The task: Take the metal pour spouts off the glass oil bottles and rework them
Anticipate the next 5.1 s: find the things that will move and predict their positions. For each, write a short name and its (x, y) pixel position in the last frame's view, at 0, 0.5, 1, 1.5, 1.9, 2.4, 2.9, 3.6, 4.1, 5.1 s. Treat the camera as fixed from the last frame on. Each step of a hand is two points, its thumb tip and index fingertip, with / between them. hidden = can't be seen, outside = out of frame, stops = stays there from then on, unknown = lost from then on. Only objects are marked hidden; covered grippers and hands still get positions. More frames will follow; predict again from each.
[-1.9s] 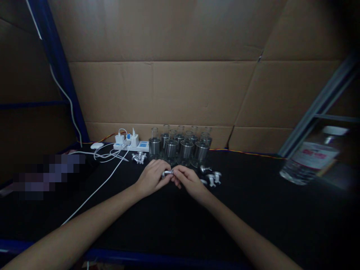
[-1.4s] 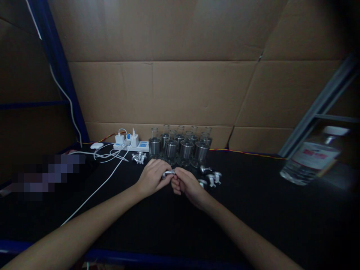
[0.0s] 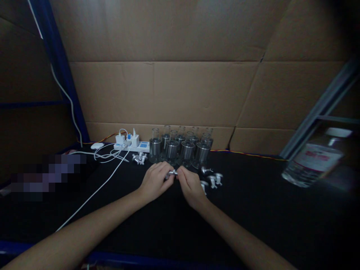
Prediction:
metal pour spout: (172, 173) (170, 176) (174, 177) (173, 177) (175, 177) (175, 177) (175, 177) (171, 173) (164, 167) (166, 168)
left hand: (173, 175)/(173, 176) (169, 174)/(175, 169) (173, 176)/(180, 168) (169, 174)/(177, 167) (170, 175)/(177, 167) (171, 176)/(178, 167) (171, 176)/(179, 166) (169, 174)/(176, 164) (163, 169)/(169, 160) (164, 170)/(171, 162)
right hand: (178, 171)/(178, 180) (175, 179)/(173, 187) (175, 180)/(173, 184) (175, 179)/(171, 182) (174, 179)/(169, 175) (175, 179)/(169, 173) (175, 179)/(168, 172) (174, 175)/(170, 178) (183, 168)/(177, 161) (179, 174)/(173, 171)

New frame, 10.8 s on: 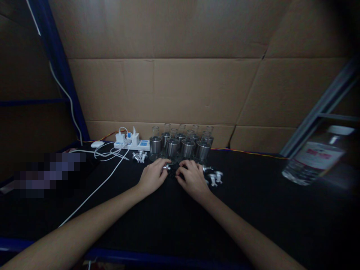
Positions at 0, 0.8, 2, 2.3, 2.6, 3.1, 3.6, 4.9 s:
metal pour spout: (166, 167) (170, 171) (169, 166) (169, 167) (169, 169) (174, 171) (176, 172) (169, 163)
left hand: (165, 169)/(172, 162) (171, 175)/(174, 157) (172, 172)/(170, 166) (172, 173)/(173, 160) (173, 174)/(174, 165) (173, 175)/(170, 175) (174, 176)/(171, 175) (168, 168)/(165, 171)
right hand: (179, 175)/(178, 174) (174, 173)/(171, 172) (178, 170)/(177, 167) (177, 171)/(176, 171) (178, 171)/(176, 173) (180, 170)/(180, 173) (184, 167)/(184, 172) (214, 149)/(212, 151)

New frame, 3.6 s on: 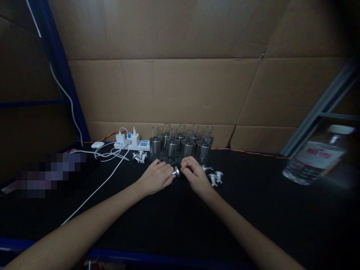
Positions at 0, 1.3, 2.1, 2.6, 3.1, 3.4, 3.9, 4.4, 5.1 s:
metal pour spout: (176, 173) (170, 163) (169, 163) (169, 165) (173, 170) (164, 163) (142, 155) hidden hidden
left hand: (174, 176)/(171, 175) (168, 168)/(165, 171) (167, 166)/(165, 170) (168, 168)/(169, 167) (172, 173)/(175, 168) (163, 159)/(162, 162) (145, 156)/(140, 158) (140, 155)/(137, 154) (151, 159)/(145, 162)
right hand: (184, 167)/(184, 172) (214, 149)/(212, 151) (196, 164)/(191, 161) (193, 162)/(188, 157) (178, 172)/(176, 172) (177, 172)/(175, 173) (185, 165)/(181, 165) (212, 155)/(211, 155) (202, 184)/(206, 179)

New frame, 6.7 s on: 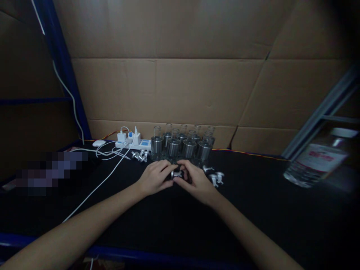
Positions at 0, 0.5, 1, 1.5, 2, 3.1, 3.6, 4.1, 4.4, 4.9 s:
metal pour spout: (176, 174) (174, 174) (174, 180) (172, 172) (172, 173) (167, 167) (166, 164) (173, 173) (173, 172) (172, 176)
left hand: (175, 181)/(177, 168) (173, 179)/(170, 173) (175, 184)/(172, 177) (173, 176)/(170, 172) (174, 177)/(172, 172) (170, 169)/(166, 170) (169, 166)/(167, 168) (176, 181)/(176, 173) (174, 176)/(177, 171) (170, 174)/(175, 174)
right hand: (176, 178)/(175, 165) (176, 178)/(172, 169) (177, 180)/(170, 175) (184, 169)/(178, 163) (184, 168)/(184, 167) (186, 165)/(183, 166) (186, 165)/(183, 168) (179, 173)/(177, 169) (181, 170)/(177, 170) (174, 177)/(175, 183)

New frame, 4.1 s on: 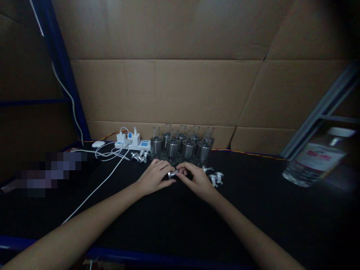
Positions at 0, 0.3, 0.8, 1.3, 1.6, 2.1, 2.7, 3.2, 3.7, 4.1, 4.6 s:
metal pour spout: (173, 173) (173, 173) (171, 177) (172, 178) (164, 168) (163, 166) (164, 166) (170, 173) (171, 171) (173, 174) (170, 171)
left hand: (175, 182)/(175, 173) (174, 176)/(176, 172) (170, 174)/(174, 175) (173, 177)/(175, 177) (163, 168)/(166, 169) (161, 166)/(166, 164) (163, 168)/(167, 163) (170, 175)/(173, 169) (174, 178)/(175, 167) (173, 179)/(178, 169) (172, 176)/(175, 165)
right hand: (178, 174)/(176, 170) (180, 171)/(176, 171) (173, 177)/(174, 183) (176, 174)/(177, 187) (187, 165)/(188, 178) (179, 173)/(176, 169) (181, 170)/(177, 166) (172, 181)/(170, 174) (178, 172)/(175, 170) (178, 174)/(173, 169) (179, 173)/(178, 173)

